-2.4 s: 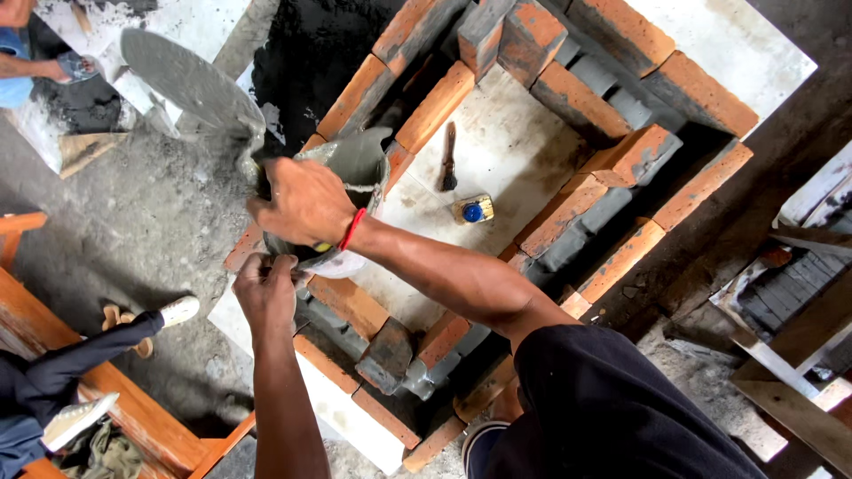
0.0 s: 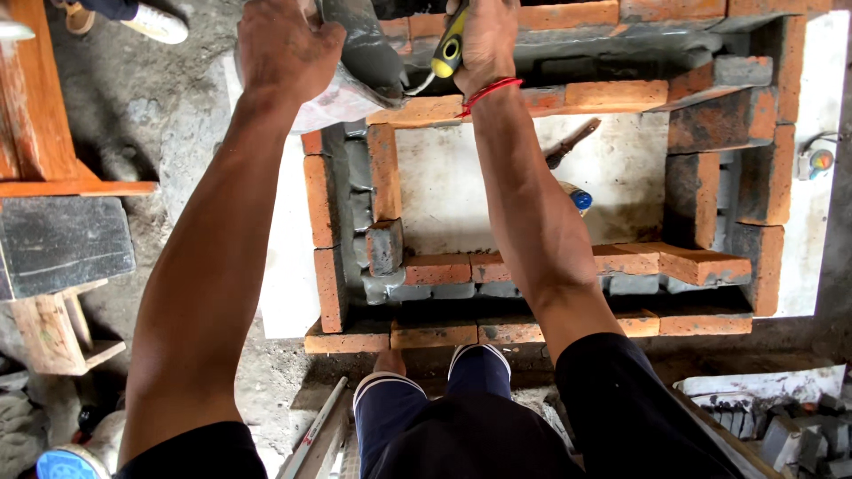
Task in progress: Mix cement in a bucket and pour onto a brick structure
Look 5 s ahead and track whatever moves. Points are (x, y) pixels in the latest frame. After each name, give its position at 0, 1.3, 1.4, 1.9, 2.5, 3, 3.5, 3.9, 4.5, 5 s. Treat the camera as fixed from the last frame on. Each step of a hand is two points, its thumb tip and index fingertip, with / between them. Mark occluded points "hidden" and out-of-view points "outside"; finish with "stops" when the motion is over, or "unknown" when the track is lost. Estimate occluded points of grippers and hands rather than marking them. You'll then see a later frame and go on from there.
cement-stained bucket with wire handle: (333, 73) (277, 309) (281, 313) (325, 365) (330, 394) (317, 427) (317, 424) (306, 418) (374, 403) (647, 432)
yellow-handled trowel: (453, 37) (463, 276) (464, 281) (471, 279) (299, 363) (307, 393) (450, 313) (396, 322) (446, 340) (630, 415)
left hand: (325, 27)/(307, 39) (329, 319)/(315, 331) (332, 338)/(321, 346) (364, 374)/(350, 365) (338, 448)/(334, 451) (292, 446)/(297, 440) (280, 460)/(285, 458) (265, 472)/(272, 466) (327, 429)/(337, 410) (615, 443)/(616, 445)
right hand: outside (439, 273)/(432, 290) (438, 281)/(437, 301) (437, 289)/(453, 314) (311, 418)/(330, 420) (315, 457)/(331, 446) (427, 324)/(431, 333) (399, 349)/(403, 351) (457, 383)/(461, 354) (635, 445)/(628, 430)

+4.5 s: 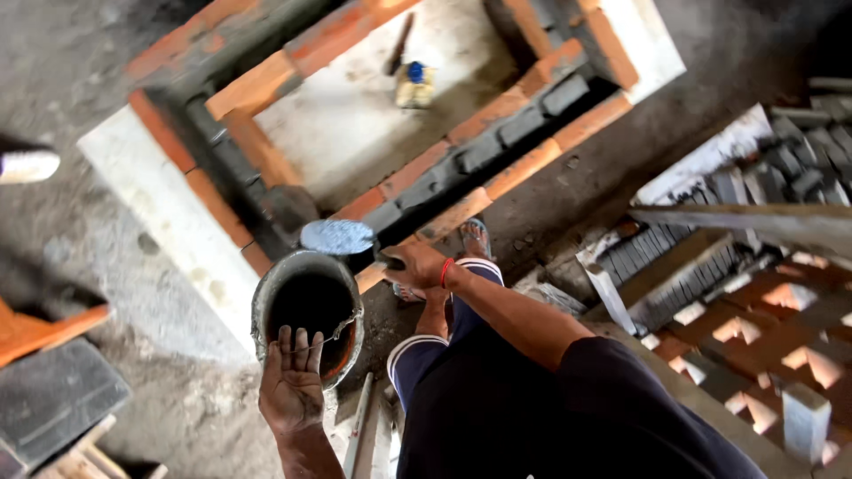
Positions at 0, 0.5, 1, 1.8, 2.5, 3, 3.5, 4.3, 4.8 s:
cement-stained bucket with wire handle: (307, 317) (455, 201) (694, 47) outside outside outside outside outside outside
yellow-handled trowel: (357, 246) (482, 209) (744, 56) outside outside outside outside outside outside
left hand: (271, 352)/(278, 338) (470, 205)/(475, 208) outside outside outside outside outside outside outside
right hand: (385, 273)/(380, 253) (524, 218)/(522, 216) outside outside outside outside outside outside outside

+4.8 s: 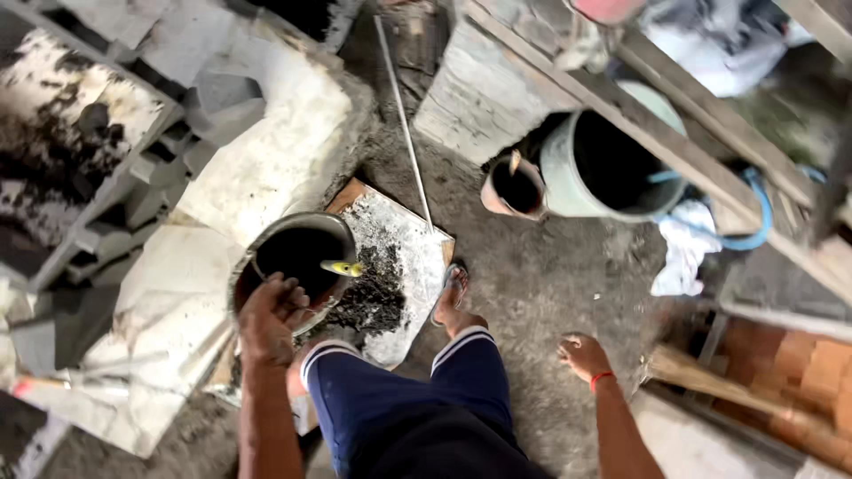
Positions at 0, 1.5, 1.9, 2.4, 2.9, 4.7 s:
cement-stained bucket with wire handle: (296, 273) (410, 392) stops
yellow-handled trowel: (338, 267) (440, 378) stops
flattened brown and white cement sack: (366, 286) (382, 303) (382, 313) (370, 323) (403, 282) (445, 246)
left hand: (275, 284)/(280, 275) (419, 303)/(418, 312) (426, 277)/(434, 278) (394, 274)/(398, 273) (391, 333)/(382, 356) (425, 406)/(435, 394)
right hand: (556, 341)/(563, 340) (345, 192)/(334, 192) (369, 216)/(365, 216) (418, 252)/(406, 254) (467, 195)/(461, 199) (508, 249)/(476, 240)

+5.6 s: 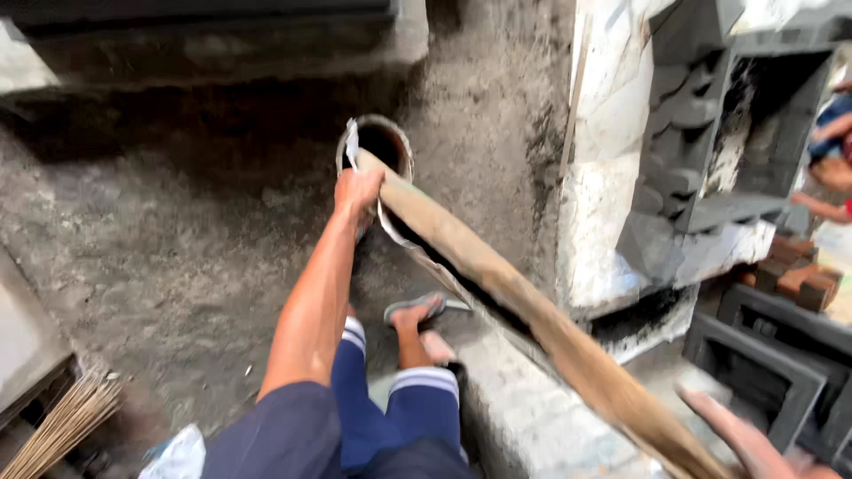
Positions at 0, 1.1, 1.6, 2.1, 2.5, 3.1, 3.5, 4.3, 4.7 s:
cement-stained bucket with wire handle: (378, 149) (378, 149) (378, 149) (378, 149) (368, 165) (448, 245) (467, 309) (461, 315) (456, 310)
yellow-handled trowel: (359, 201) (359, 201) (359, 201) (359, 201) (362, 196) (454, 284) (469, 345) (459, 349) (452, 343)
flattened brown and white cement sack: (519, 303) (554, 286) (448, 239) (166, 138) (252, 160) stops
left hand: (380, 173)/(374, 185) (395, 211)/(393, 213) (263, 212)/(264, 214) (66, 208)/(50, 221) (364, 218)/(369, 208) (467, 284)/(467, 281) (479, 349)/(470, 348) (482, 324)/(474, 328) (478, 316)/(467, 313)

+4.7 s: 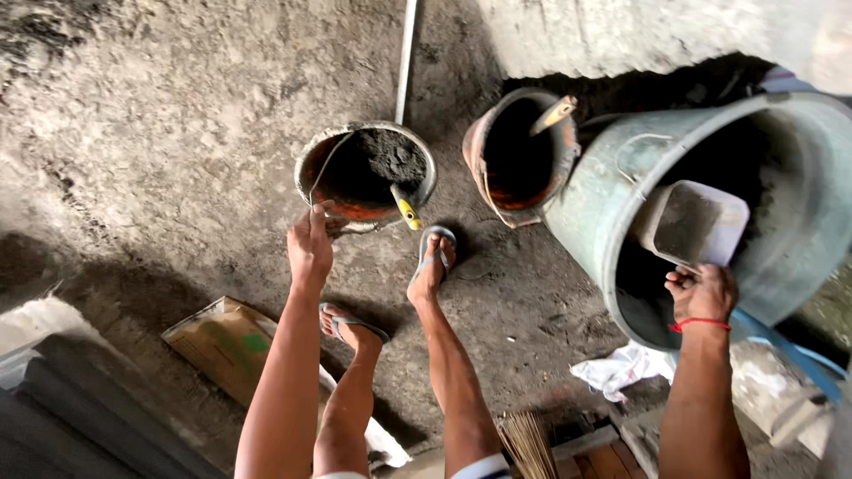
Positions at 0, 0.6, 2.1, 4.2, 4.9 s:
cement-stained bucket with wire handle: (365, 174) (346, 176) (345, 180) hidden hidden
yellow-handled trowel: (405, 208) (338, 234) (331, 237) hidden hidden
square plastic water scoop: (692, 226) (530, 209) (443, 122) hidden hidden
left hand: (317, 203)/(335, 199) (326, 212)/(336, 209) (343, 210)/(349, 217) unknown
right hand: (698, 264)/(695, 262) (565, 240)/(568, 218) (466, 176)/(456, 140) unknown

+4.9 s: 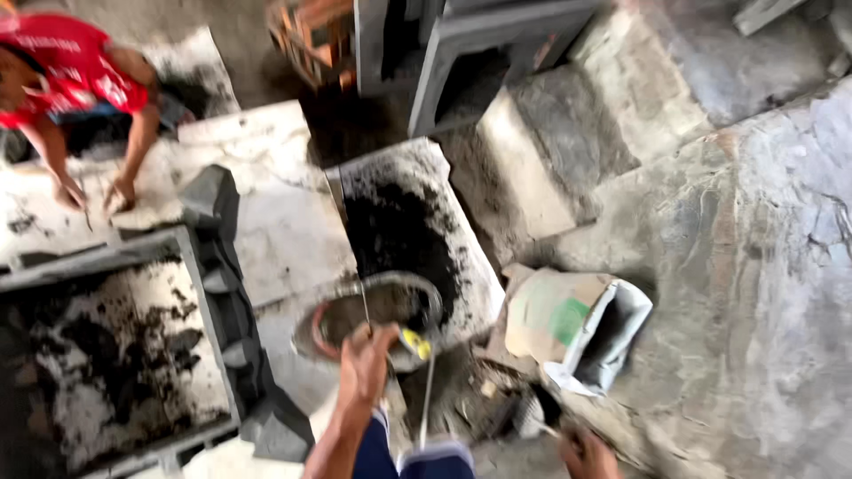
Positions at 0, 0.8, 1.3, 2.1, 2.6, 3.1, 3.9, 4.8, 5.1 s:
cement-stained bucket with wire handle: (369, 319) (388, 156) (435, 214) (481, 245) (473, 282) (462, 277) (457, 278) stops
yellow-handled trowel: (413, 342) (420, 132) (443, 191) (462, 238) (454, 270) (393, 245) (376, 256) (418, 264) (433, 270)
left hand: (395, 331)/(378, 354) (390, 137)/(401, 152) (428, 186)/(442, 188) (477, 239)/(480, 227) (475, 272)/(478, 262) (491, 294)/(485, 290) (486, 301)/(482, 304) (482, 297)/(476, 300) (482, 294)/(475, 297)
right hand: (566, 446)/(563, 429) (463, 106)/(455, 105) (446, 197)/(442, 193) (471, 223)/(467, 225) (451, 249)/(453, 262) (399, 218)/(394, 225) (383, 251)/(379, 249) (413, 246)/(407, 248) (430, 259)/(420, 259)

